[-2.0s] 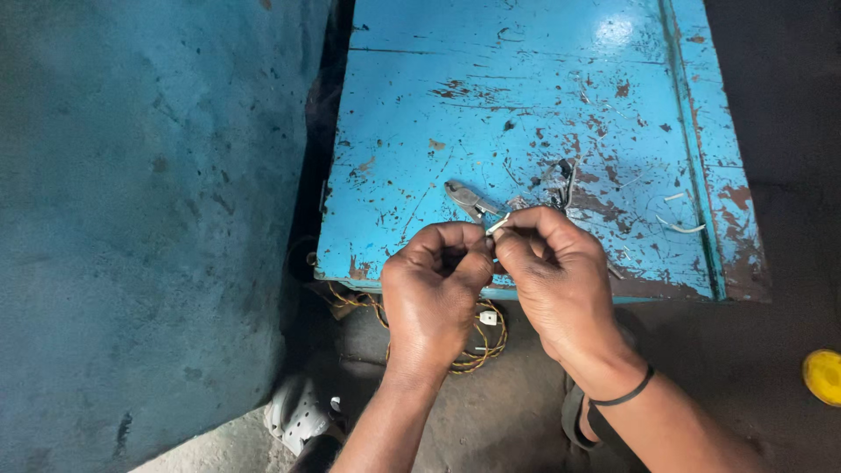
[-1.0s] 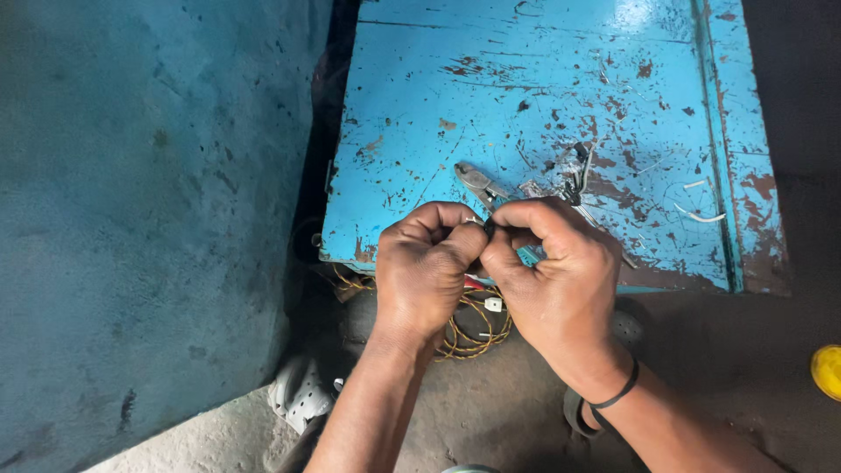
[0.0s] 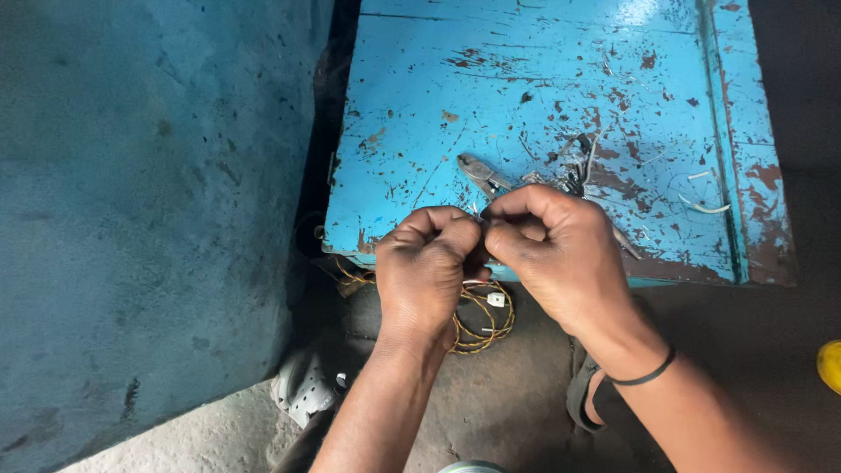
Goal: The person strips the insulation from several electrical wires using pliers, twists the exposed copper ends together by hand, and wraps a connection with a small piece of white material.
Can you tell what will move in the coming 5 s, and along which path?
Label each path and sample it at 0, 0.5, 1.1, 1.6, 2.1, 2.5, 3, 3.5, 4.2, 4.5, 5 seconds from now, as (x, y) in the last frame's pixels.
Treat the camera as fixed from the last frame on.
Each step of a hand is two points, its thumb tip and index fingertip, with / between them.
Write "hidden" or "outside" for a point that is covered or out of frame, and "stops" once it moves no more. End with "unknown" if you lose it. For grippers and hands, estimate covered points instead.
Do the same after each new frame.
short grey cable with white wire ends: (480, 226) (481, 219) (495, 222) (490, 208) (482, 207) (473, 216) (489, 216) (494, 217) (421, 172) (429, 173) (426, 184)
left hand: (474, 220)/(475, 225) (477, 218)/(476, 223) (485, 230)/(485, 234) (481, 222)/(481, 219) (477, 212)/(483, 210) (473, 217)/(475, 217) (479, 226)/(478, 227) (491, 223)/(500, 227) (411, 184)/(427, 191) (418, 187)/(434, 196) (421, 190)/(438, 196)
right hand: (494, 234)/(490, 220) (494, 223)/(493, 215) (500, 232)/(490, 224) (501, 213)/(497, 212) (495, 214)/(495, 209) (487, 222)/(492, 212) (501, 226)/(495, 218) (530, 198)/(520, 198) (567, 210)/(564, 200) (565, 210)/(570, 195) (577, 200)/(575, 183)

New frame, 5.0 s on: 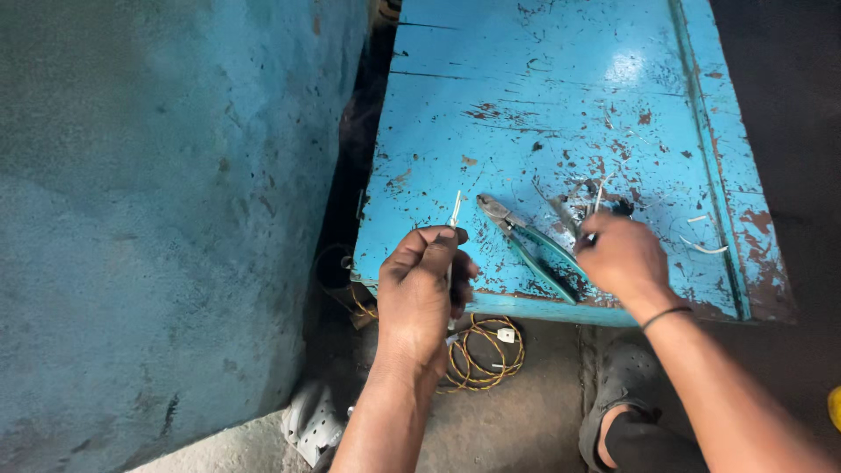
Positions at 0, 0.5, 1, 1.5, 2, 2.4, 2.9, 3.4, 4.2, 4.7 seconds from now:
short grey cable with white wire ends: (452, 230) (484, 258) (500, 259) (498, 263) (501, 263) (493, 241) (493, 241) (493, 241) (491, 239) (497, 247)
flat metal blade: (564, 215) (540, 267) (525, 255) (522, 253) (523, 253) (510, 255) (509, 257) (508, 258) (508, 261) (513, 253)
left hand: (448, 236)/(462, 241) (473, 248)/(493, 246) (491, 241)/(509, 240) (490, 246)/(509, 239) (495, 247)/(510, 241) (486, 247)/(499, 246) (486, 250)/(500, 250) (485, 250)/(501, 250) (483, 246)/(499, 247) (487, 250)/(506, 243)
right hand: (584, 248)/(581, 232) (516, 287)/(502, 281) (518, 267)/(523, 271) (516, 264)/(525, 268) (513, 265)/(524, 268) (504, 272)/(523, 268) (500, 273)/(524, 276) (500, 274)/(521, 273) (501, 275)/(520, 273) (507, 266)/(525, 277)

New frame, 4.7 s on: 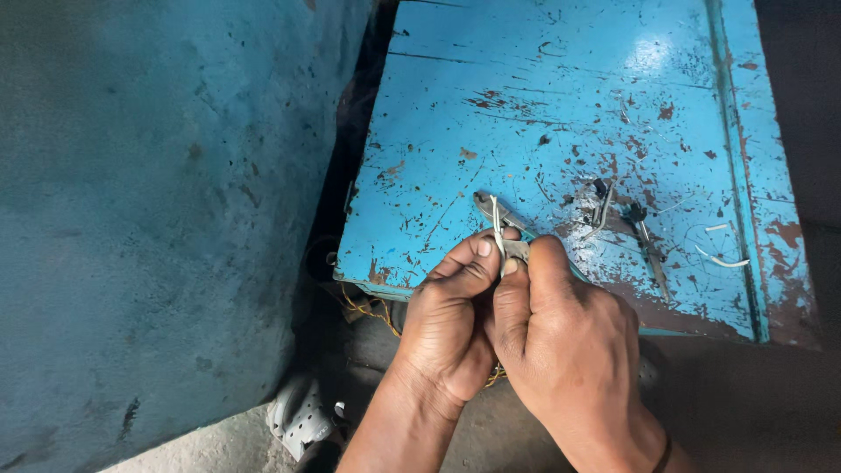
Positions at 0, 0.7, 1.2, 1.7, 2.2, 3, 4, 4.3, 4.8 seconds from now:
short grey cable with white wire ends: (499, 242) (499, 242) (500, 241) (496, 235) (488, 237) (488, 239) (474, 238) (470, 235) (481, 241)
flat metal blade: (516, 251) (517, 248) (518, 247) (514, 249) (504, 254) (505, 251) (489, 256) (486, 254) (496, 252)
left hand: (488, 244)/(509, 238) (486, 238)/(505, 236) (488, 238)/(507, 236) (488, 244)/(504, 236) (485, 243)/(497, 241) (483, 246)/(493, 245) (470, 244)/(483, 245) (467, 242)/(481, 241) (472, 245)/(486, 252)
right hand: (508, 266)/(528, 279) (509, 264)/(527, 274) (509, 261)/(527, 272) (503, 265)/(525, 272) (495, 274)/(517, 270) (495, 267)/(517, 277) (479, 276)/(503, 273) (481, 274)/(504, 275) (491, 269)/(511, 275)

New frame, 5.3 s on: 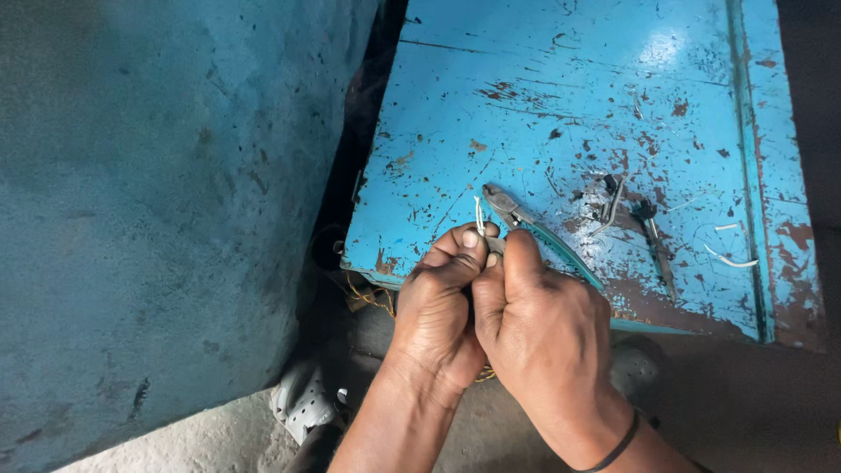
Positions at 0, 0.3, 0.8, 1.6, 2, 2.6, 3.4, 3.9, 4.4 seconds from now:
short grey cable with white wire ends: (481, 229) (481, 228) (479, 229) (478, 235) (473, 230) (474, 234) (475, 231) (472, 231) (485, 263)
right hand: (485, 264)/(511, 261) (484, 271)/(508, 254) (490, 266)/(513, 271) (482, 267)/(506, 257) (474, 272)/(499, 261) (483, 266)/(508, 271) (485, 267)/(507, 264) (474, 271)/(499, 268) (594, 245)/(603, 241)

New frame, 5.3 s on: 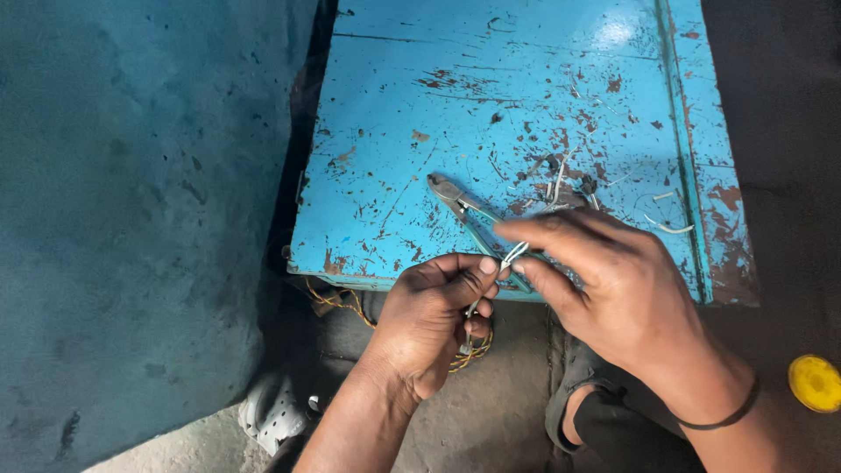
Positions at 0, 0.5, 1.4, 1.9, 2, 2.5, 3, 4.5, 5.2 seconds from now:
short grey cable with white wire ends: (497, 273) (474, 291) (493, 277) (496, 273) (498, 270) (497, 274) (495, 296) (506, 306) (486, 297)
left hand: (489, 262)/(499, 273) (480, 256)/(486, 265) (490, 249)/(488, 284) (484, 274)/(495, 295) (482, 272)/(493, 291) (486, 271)/(494, 293) (481, 292)/(478, 299) (494, 312)/(485, 330) (470, 290)/(476, 315)
right hand: (522, 269)/(511, 229) (509, 271)/(516, 257) (506, 269)/(509, 254) (514, 275)/(512, 265) (516, 274)/(515, 263) (512, 279)/(509, 269) (506, 287)/(502, 272) (519, 319)/(508, 306) (507, 292)/(495, 289)

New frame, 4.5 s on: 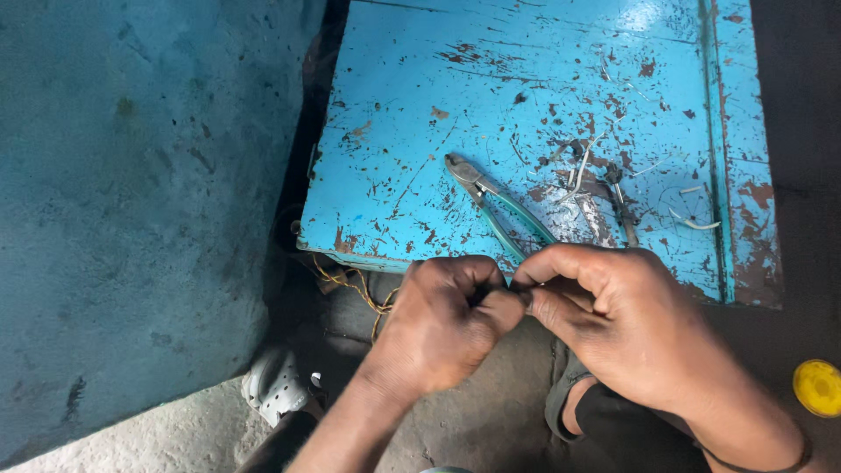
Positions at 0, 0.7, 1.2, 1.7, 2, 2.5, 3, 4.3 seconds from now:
short grey cable with white wire ends: (519, 294) (498, 283) (514, 287) (505, 273) (496, 270) (491, 293) (491, 287) (513, 236)
left hand: (508, 299)/(496, 318) (483, 276)/(489, 302) (509, 287)/(503, 309) (496, 294)/(484, 290) (491, 270)/(484, 277) (477, 265)/(479, 275) (478, 270)/(476, 278) (503, 259)/(503, 271)
right hand: (531, 307)/(520, 294) (521, 280)/(507, 276) (523, 294)/(513, 292) (521, 285)/(513, 276) (511, 280)/(502, 277) (515, 263)/(500, 263) (507, 291)/(513, 299) (532, 249)/(533, 270)

